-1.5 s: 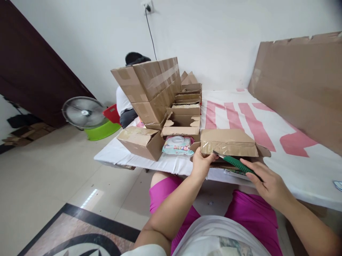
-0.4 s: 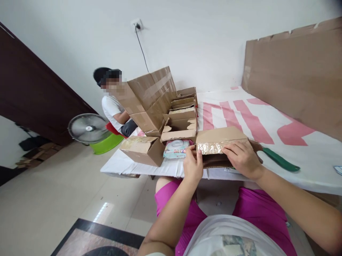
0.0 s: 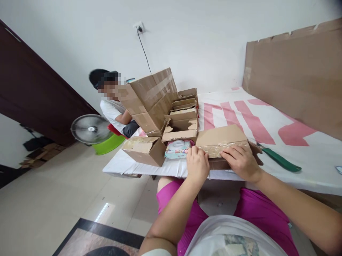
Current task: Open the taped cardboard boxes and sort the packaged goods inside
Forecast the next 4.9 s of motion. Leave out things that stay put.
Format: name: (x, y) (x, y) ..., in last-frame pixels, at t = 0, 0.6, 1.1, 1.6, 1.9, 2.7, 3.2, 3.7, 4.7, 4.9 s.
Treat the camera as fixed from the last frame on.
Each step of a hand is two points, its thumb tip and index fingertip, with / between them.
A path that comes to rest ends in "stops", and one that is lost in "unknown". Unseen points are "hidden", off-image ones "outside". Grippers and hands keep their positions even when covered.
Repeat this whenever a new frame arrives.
small cardboard box with open taped flap: (223, 144) (223, 144) (222, 144) (222, 145) (222, 144) (224, 144) (229, 139) (231, 141) (235, 142) (236, 142)
left hand: (206, 154)/(205, 155) (205, 155)/(205, 157) (202, 155)/(203, 156) (198, 150)/(198, 153) (204, 154)/(204, 156) (196, 154)/(198, 156) (191, 158)/(189, 161) (214, 155)/(206, 155) (210, 155)/(210, 160) (211, 153)/(212, 157)
right hand: (225, 155)/(220, 154) (225, 156)/(220, 155) (224, 157)/(219, 157) (225, 156)/(220, 156) (224, 157)/(220, 158) (227, 154)/(223, 154) (235, 149)/(231, 150) (233, 156)/(230, 156) (218, 155)/(213, 150) (216, 153)/(215, 150)

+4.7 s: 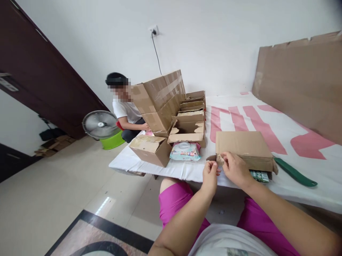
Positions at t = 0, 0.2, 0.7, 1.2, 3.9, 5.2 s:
small cardboard box with open taped flap: (244, 149) (246, 149) (238, 146) (246, 148) (240, 143) (235, 145)
green and white packet: (260, 176) (260, 176) (260, 176) (260, 176) (260, 176) (273, 144)
left hand: (217, 161)/(217, 165) (218, 158)/(218, 162) (223, 155)/(225, 162) (225, 157)/(225, 163) (230, 168)/(236, 162) (229, 159)/(227, 151)
right hand: (226, 161)/(221, 156) (223, 159)/(223, 155) (226, 162)/(224, 164) (235, 177)/(230, 180) unknown

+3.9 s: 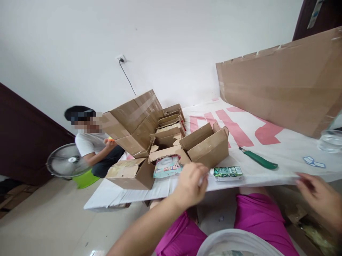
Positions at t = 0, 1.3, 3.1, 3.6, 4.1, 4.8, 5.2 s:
small cardboard box with open taped flap: (206, 148) (207, 150) (170, 174) (172, 165) (175, 155) (173, 143) (172, 143)
green and white packet: (228, 173) (236, 141) hidden hidden hidden (220, 159) (215, 168)
open cardboard box with notched flaps: (167, 146) (167, 146) (167, 146) (167, 138) (171, 132) (171, 124) (171, 122)
left hand: (202, 173)/(205, 166) (206, 164)/(204, 156) (174, 189)/(153, 176) (176, 178)/(157, 165) (178, 166)/(162, 154) (178, 153)/(164, 144) (204, 165)/(194, 152)

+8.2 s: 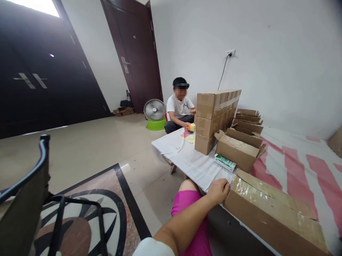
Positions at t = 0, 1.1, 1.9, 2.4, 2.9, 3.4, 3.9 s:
closed taped cardboard box: (275, 217) (271, 215) (270, 204) (296, 219) (290, 211) (291, 210) (292, 213)
left hand: (228, 185)/(229, 188) (226, 183)/(228, 187) (240, 176)/(245, 170) (272, 231)/(257, 179) (263, 208)/(254, 178) (260, 201)/(253, 177) (264, 212)/(252, 184)

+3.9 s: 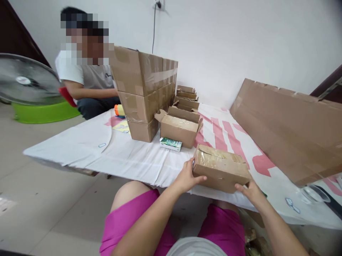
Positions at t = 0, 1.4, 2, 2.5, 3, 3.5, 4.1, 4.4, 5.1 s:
closed taped cardboard box: (221, 169) (211, 159) (221, 167) (222, 167) (220, 166) (228, 165) stops
small blue and white sticker: hidden hidden (191, 167) (186, 168) (193, 173) (203, 179) (217, 196) (217, 194) (215, 192)
left hand: (206, 178)/(195, 158) (195, 163)/(187, 154) (197, 169)/(195, 164) (186, 171)/(186, 163) (188, 165)/(189, 165) (203, 179)/(202, 178) (216, 198)/(220, 196) (215, 196)/(219, 195) (221, 196)/(213, 185)
right hand: (234, 182)/(238, 169) (226, 184)/(234, 171) (234, 175)/(237, 171) (233, 176)/(236, 172) (233, 176)/(236, 172) (225, 200)/(222, 194) (220, 198)/(221, 200) (220, 196)/(221, 199) (224, 200)/(218, 198)

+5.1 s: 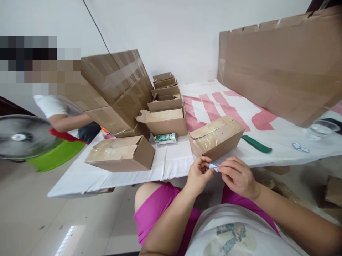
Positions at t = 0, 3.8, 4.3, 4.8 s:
small blue and white sticker: (213, 167) (298, 145) (297, 148) (293, 144)
left hand: (219, 168)/(210, 162) (218, 171)/(219, 171) (218, 172)/(220, 172) (221, 174)/(222, 174)
right hand: (223, 171)/(216, 172) (292, 137)/(293, 137) (291, 143)/(293, 143) (282, 137)/(285, 139)

